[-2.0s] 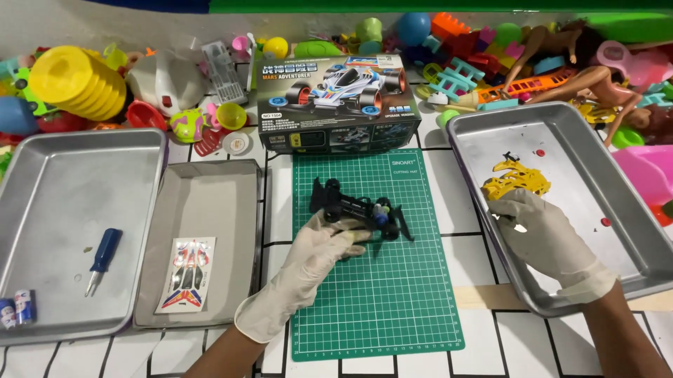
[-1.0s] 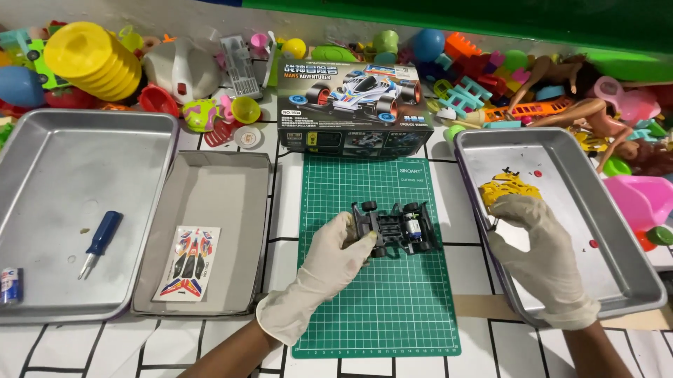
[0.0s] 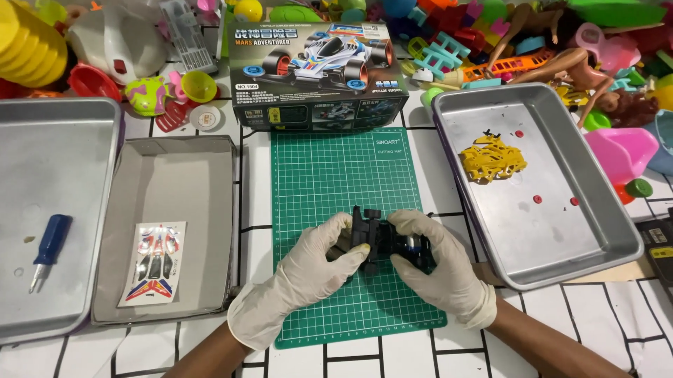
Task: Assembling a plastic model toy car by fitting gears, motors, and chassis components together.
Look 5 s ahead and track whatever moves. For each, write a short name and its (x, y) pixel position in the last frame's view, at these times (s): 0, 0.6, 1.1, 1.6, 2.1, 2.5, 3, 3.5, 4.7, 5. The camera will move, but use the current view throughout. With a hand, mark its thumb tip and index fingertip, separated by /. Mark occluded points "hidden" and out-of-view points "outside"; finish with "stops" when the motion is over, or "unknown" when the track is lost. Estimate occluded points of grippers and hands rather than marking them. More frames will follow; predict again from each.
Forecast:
black toy car chassis: (391, 242) (391, 242) (392, 242) (392, 246) (385, 232) (379, 230) (372, 242) stops
yellow car body shell: (492, 162) (492, 162) (492, 162) (492, 162) (512, 182) (518, 181) (557, 174) (394, 237) (411, 330) (412, 344)
small yellow spoiler: (487, 141) (487, 141) (487, 141) (487, 141) (487, 141) (487, 141) (487, 141) (487, 141) (510, 151) (504, 157)
left hand: (366, 249)/(368, 240) (365, 247)/(365, 241) (367, 253)/(358, 246) (369, 255)/(361, 249) (359, 236)/(356, 236) (349, 227)/(331, 234) (392, 260)/(388, 237) (374, 248)/(370, 227) (389, 368)/(397, 325) (389, 373)/(416, 319)
right hand: (397, 258)/(404, 235) (397, 253)/(401, 226) (397, 256)/(408, 227) (404, 255)/(420, 216) (501, 186)/(507, 200) (509, 208)/(531, 176) (557, 199)/(559, 151) (520, 152)/(520, 114) (518, 159)/(510, 142) (519, 159)/(495, 149)

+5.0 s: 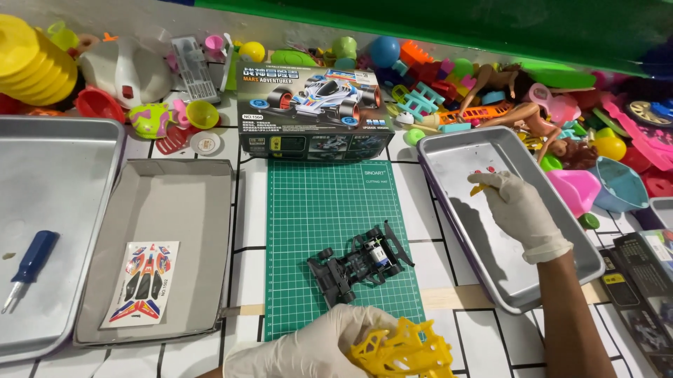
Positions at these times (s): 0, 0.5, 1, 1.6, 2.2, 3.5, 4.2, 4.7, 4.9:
black toy car chassis: (360, 264) (360, 264) (360, 264) (360, 264) (360, 264) (350, 273) (355, 268) (377, 263) (387, 282)
yellow car body shell: (403, 352) (365, 303) (374, 298) (378, 308) (382, 329) (375, 250) (362, 257) (369, 271) (381, 304)
small yellow spoiler: (478, 189) (449, 238) (401, 319) (390, 328) (384, 361) (406, 224) (391, 233) (400, 259) (412, 315)
left hand: (383, 377)/(406, 330) (378, 337)/(387, 306) (380, 311)/(385, 288) (384, 324)/(386, 291) (399, 363)/(385, 327) (356, 320)/(318, 239) (365, 323)/(320, 252) (375, 315)/(349, 253) (389, 323)/(392, 270)
right hand: (491, 190)/(471, 181) (482, 202)/(460, 187) (416, 314)/(418, 302) (398, 328)/(419, 321) (397, 359)/(413, 358) (411, 239)/(412, 230) (394, 249)/(397, 231) (396, 273)/(406, 239) (400, 314)/(426, 269)

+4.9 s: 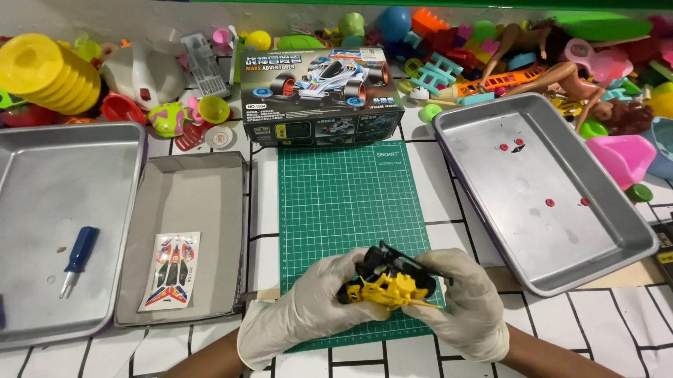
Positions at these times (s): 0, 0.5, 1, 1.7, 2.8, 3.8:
black toy car chassis: (391, 269) (389, 289) (390, 296) (355, 250) (361, 260) (357, 258)
yellow car body shell: (385, 291) (383, 309) (374, 315) (352, 266) (356, 281) (352, 283)
small yellow spoiler: (416, 301) (392, 325) (388, 333) (370, 275) (369, 290) (357, 294)
left hand: (388, 310)/(395, 257) (382, 319)/(376, 275) (380, 329)/(379, 281) (357, 278)/(345, 242) (344, 278)/(336, 249) (345, 267)/(332, 240)
right hand: (407, 301)/(431, 254) (404, 316)/(422, 303) (400, 310)/(403, 305) (515, 166)/(516, 152) (461, 193)/(460, 198) (377, 273)/(366, 261)

